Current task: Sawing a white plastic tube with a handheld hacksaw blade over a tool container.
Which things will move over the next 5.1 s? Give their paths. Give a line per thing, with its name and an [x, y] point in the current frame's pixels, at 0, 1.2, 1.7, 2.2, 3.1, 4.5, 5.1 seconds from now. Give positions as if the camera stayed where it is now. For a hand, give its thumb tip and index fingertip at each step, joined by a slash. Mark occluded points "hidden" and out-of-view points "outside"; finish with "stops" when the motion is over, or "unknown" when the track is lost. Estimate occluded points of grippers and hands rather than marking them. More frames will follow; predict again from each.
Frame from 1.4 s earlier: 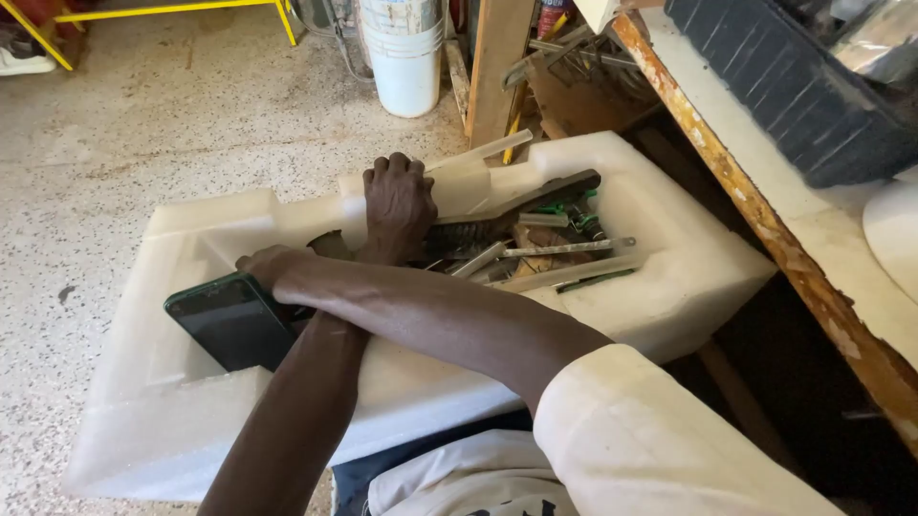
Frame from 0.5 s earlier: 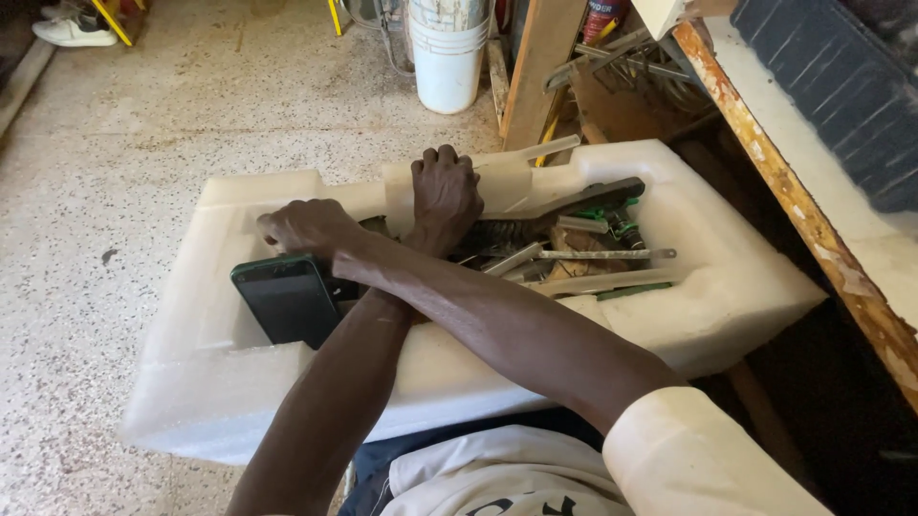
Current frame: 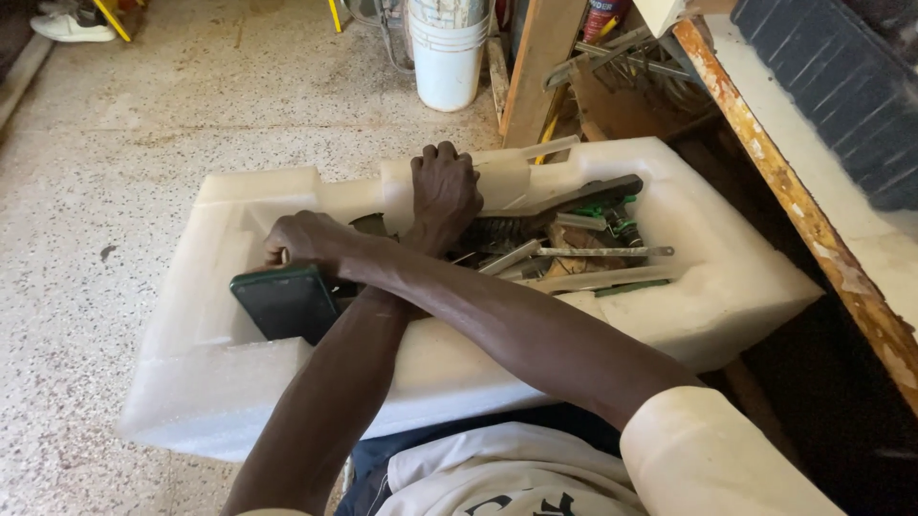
white translucent plastic tube: [509, 156] [531, 169] [528, 172] [496, 140] [486, 132] stops
metal hacksaw blade: [595, 252] [595, 252] [595, 252] [595, 252] [595, 252] [626, 229] [618, 230]
left hand: [474, 177]/[463, 174] [492, 186]/[488, 174] [496, 192]/[489, 184] [463, 170]/[452, 165] [449, 165]/[449, 149] stops
right hand: [256, 280]/[272, 278] [267, 193]/[290, 247] [307, 183]/[315, 192] [520, 161]/[526, 168] [479, 211]/[489, 206] [535, 227]/[539, 221] [509, 237]/[510, 233]

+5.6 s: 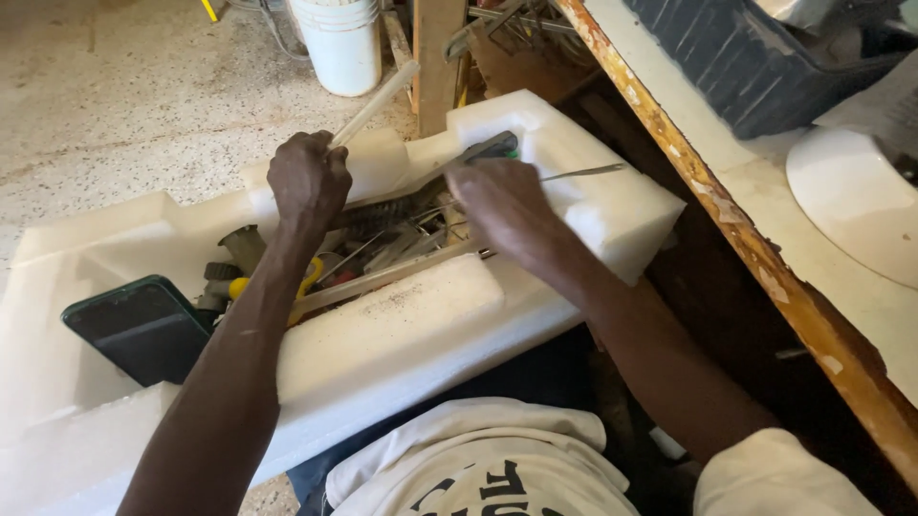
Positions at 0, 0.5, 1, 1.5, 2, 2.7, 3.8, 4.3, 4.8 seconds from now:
white translucent plastic tube: [363, 116] [358, 135] [358, 153] [373, 151] [398, 146] [391, 150] [363, 156] [355, 153] [356, 153]
metal hacksaw blade: [548, 178] [486, 158] [384, 121] [330, 38] outside [375, 109] [381, 123] [341, 130] [343, 148]
left hand: [342, 157]/[334, 143] [330, 164]/[328, 150] [337, 174]/[338, 158] [360, 156]/[355, 153] [361, 170]/[355, 160] [377, 174]/[366, 168] [348, 170]/[335, 159] [331, 170]/[331, 161] [348, 165]/[333, 167]
right hand: [467, 205]/[468, 203] [488, 173]/[481, 164] [390, 157]/[376, 137] [385, 149]/[369, 145] [379, 158]/[367, 130] [404, 184]/[386, 166] [398, 177]/[387, 160] [392, 168]/[377, 164] [409, 178]/[378, 152]

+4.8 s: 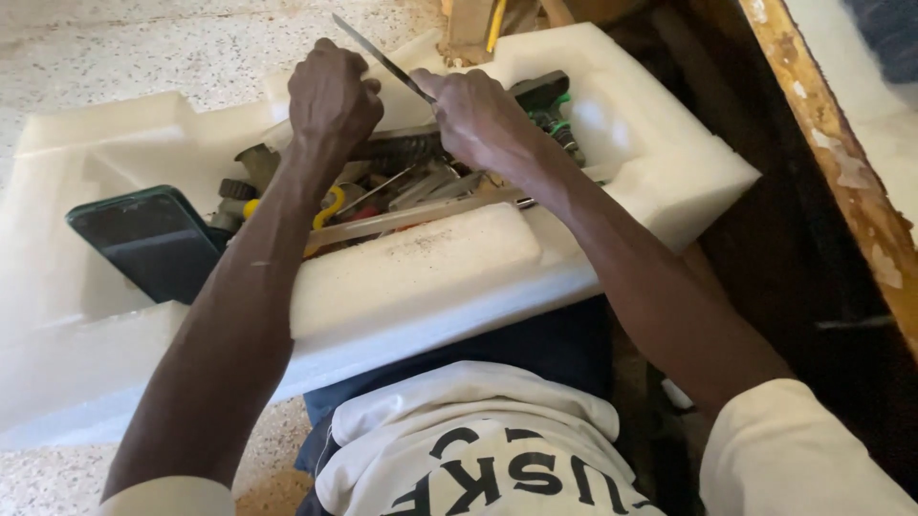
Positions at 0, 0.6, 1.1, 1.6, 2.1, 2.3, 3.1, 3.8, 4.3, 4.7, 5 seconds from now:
white translucent plastic tube: [389, 67] [384, 71] [374, 103] [371, 88] stops
metal hacksaw blade: [406, 79] [379, 51] [378, 87] [363, 72] [351, 69] [363, 81] [367, 72] [360, 65] [364, 63] [373, 75] [372, 73]
left hand: [379, 83]/[361, 84] [379, 93]/[364, 105] [368, 119]/[360, 108] [360, 110]/[346, 105] [361, 102]/[348, 99] [365, 102]/[350, 94] [366, 103]/[359, 92] [362, 104]/[369, 95] stops
right hand: [452, 108]/[418, 71] [402, 88]/[398, 78] [426, 142]/[414, 138] [404, 129]/[384, 113] [395, 122]/[381, 109] [414, 126]/[387, 101] [419, 124]/[390, 105] [407, 132]/[383, 116] [400, 130]/[389, 123] [422, 141]/[405, 125] [422, 131]/[397, 110]

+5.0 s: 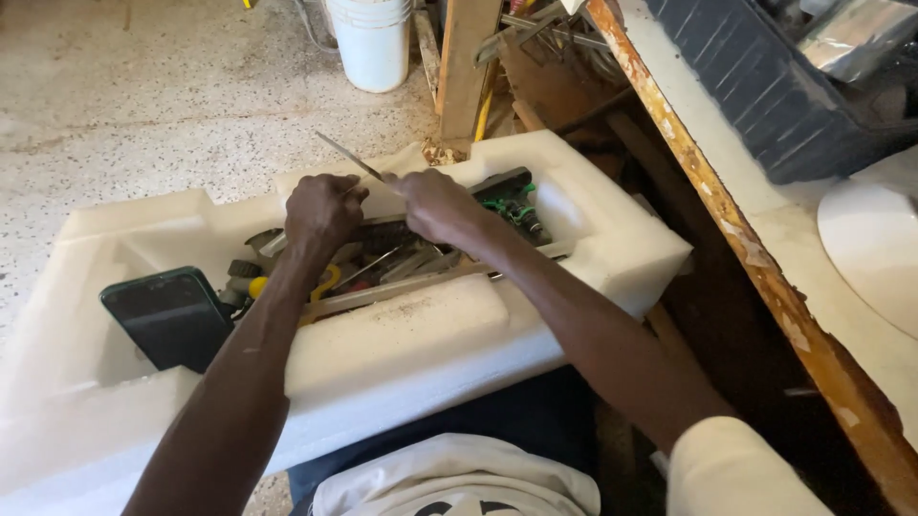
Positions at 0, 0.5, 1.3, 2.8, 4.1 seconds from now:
right hand: [411, 215]/[390, 199] [412, 222]/[391, 202] [404, 213]/[390, 205] [430, 223]/[405, 201] [410, 208]/[384, 182]

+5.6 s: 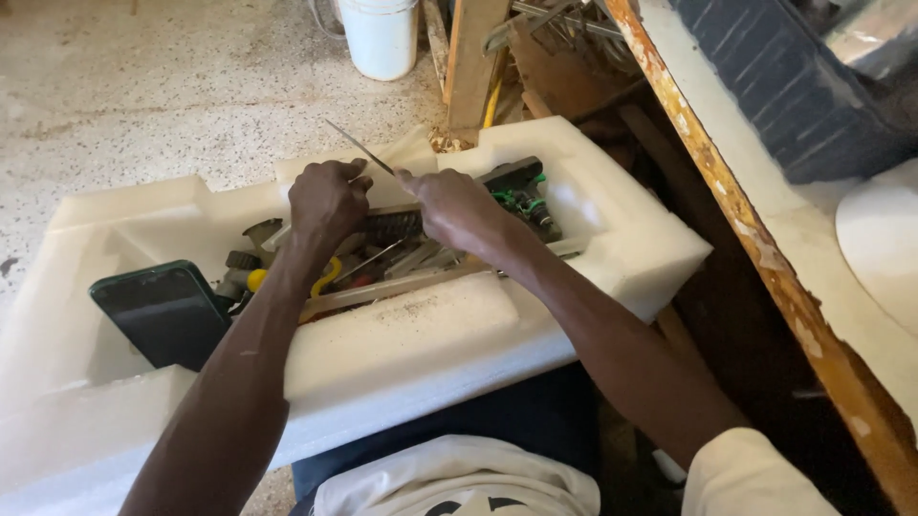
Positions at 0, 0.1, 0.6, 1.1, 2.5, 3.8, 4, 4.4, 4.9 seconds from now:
metal hacksaw blade: [380, 163] [382, 165] [416, 179] [385, 165] [388, 173] [359, 157] [382, 172] [377, 169] [363, 161]
left hand: [366, 183]/[366, 168] [363, 184]/[362, 167] [380, 183]/[381, 176] [371, 184]/[368, 183] stops
right hand: [425, 208]/[402, 190] [435, 214]/[405, 178] [455, 211]/[446, 214] [441, 204]/[408, 178] [434, 211]/[414, 203] [399, 213]/[382, 198] [435, 216]/[409, 198] [420, 211]/[408, 201] [407, 212]/[387, 199]

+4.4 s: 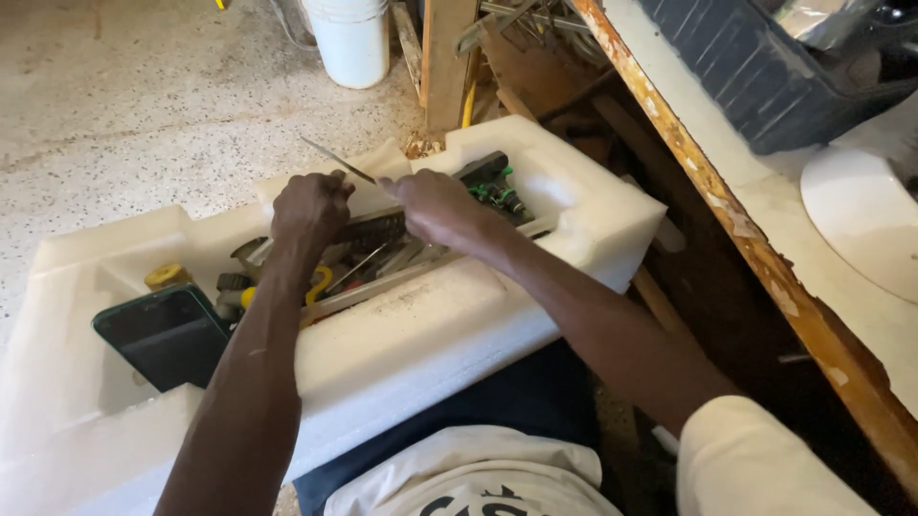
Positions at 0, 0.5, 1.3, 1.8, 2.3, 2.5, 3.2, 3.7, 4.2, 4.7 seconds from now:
metal hacksaw blade: [360, 173] [346, 166] [363, 176] [364, 176] [362, 174] [342, 161] [351, 170] [349, 169] [356, 172] [356, 168]
right hand: [406, 211]/[393, 203] [394, 214]/[373, 203] [416, 213]/[395, 207] [415, 214]/[392, 204] [409, 205]/[402, 205] [375, 205]/[365, 201] [393, 199]/[380, 197] [394, 202]/[376, 197] [399, 210]/[383, 210] [398, 212]/[382, 202]

